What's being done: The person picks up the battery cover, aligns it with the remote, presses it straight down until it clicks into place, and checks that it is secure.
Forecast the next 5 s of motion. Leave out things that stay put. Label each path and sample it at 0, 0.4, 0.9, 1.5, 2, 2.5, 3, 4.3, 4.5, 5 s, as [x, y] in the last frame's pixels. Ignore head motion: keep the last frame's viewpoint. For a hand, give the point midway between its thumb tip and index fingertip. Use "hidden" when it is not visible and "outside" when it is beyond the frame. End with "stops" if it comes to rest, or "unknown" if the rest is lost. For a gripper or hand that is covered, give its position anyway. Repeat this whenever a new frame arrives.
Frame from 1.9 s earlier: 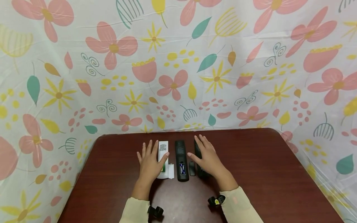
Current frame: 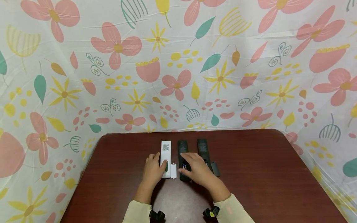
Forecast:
white remote control: [166, 159] [166, 159] [166, 159] [165, 159] [165, 159] [166, 159] [166, 158] [165, 153] [166, 152] [169, 150]
left hand: [168, 157] [168, 159] [169, 160] [170, 163] [171, 164] [171, 165] [171, 165] [169, 158] [170, 156] [172, 155]
right hand: [186, 162] [183, 165] [180, 168] [178, 169] [178, 169] [178, 170] [178, 169] [177, 168] [178, 168] [181, 163]

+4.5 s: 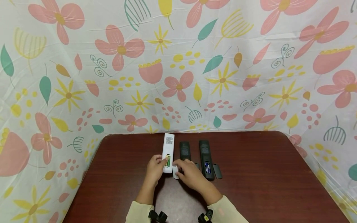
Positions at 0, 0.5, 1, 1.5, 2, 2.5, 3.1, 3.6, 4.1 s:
white remote control: [168, 153] [171, 151] [175, 151] [178, 150] [179, 150] [181, 150] stops
white battery cover: [175, 172] [179, 167] [183, 162] [187, 156] [187, 154] [184, 156] stops
left hand: [172, 157] [174, 156] [179, 157] [182, 158] [183, 159] stops
right hand: [180, 169] [183, 164] [188, 159] [192, 152] [193, 150] [190, 152] [189, 153] stops

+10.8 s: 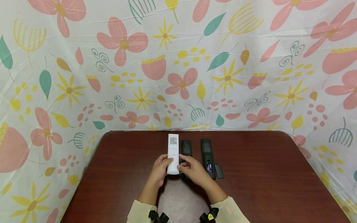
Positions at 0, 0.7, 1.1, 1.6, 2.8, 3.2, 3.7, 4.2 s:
white remote control: [173, 154] [171, 156] [170, 158] [169, 159] stops
white battery cover: [173, 162] [171, 164] [171, 164] [169, 166] [167, 167] [167, 167] [167, 167] hidden
left hand: [178, 156] [176, 158] [175, 159] [173, 162] [170, 163] [169, 163] [170, 159] [178, 158]
right hand: [183, 160] [180, 163] [178, 166] [177, 167] [175, 170] [175, 171] [178, 165] [185, 159]

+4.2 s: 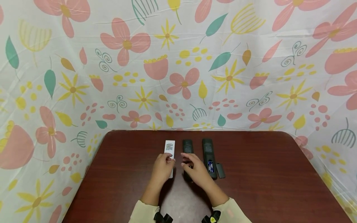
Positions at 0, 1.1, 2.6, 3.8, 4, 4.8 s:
black battery cover: hidden hidden [199, 168] [199, 168] [199, 167] [197, 161]
left hand: [179, 158] [191, 164] [196, 170] [194, 167] [195, 167] [192, 161]
right hand: [187, 159] [199, 161] [204, 167] [202, 167] [202, 167] [201, 159]

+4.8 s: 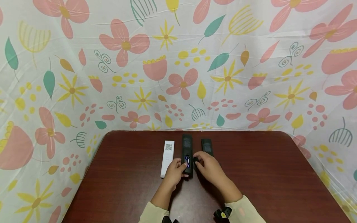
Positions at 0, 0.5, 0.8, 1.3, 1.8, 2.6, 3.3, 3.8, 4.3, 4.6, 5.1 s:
black remote control: [187, 156] [187, 152] [187, 150] [188, 149] [189, 149] [188, 148] [189, 148] [189, 148] [191, 149] [191, 150] [189, 151]
black battery cover: [196, 160] [196, 156] [196, 154] [195, 152] [192, 155] [190, 155] [189, 157] [188, 157] [190, 158] stops
right hand: [200, 159] [199, 154] [200, 152] [200, 149] [198, 149] [195, 150] [195, 151] [198, 149] [200, 146] [199, 147] [198, 148]

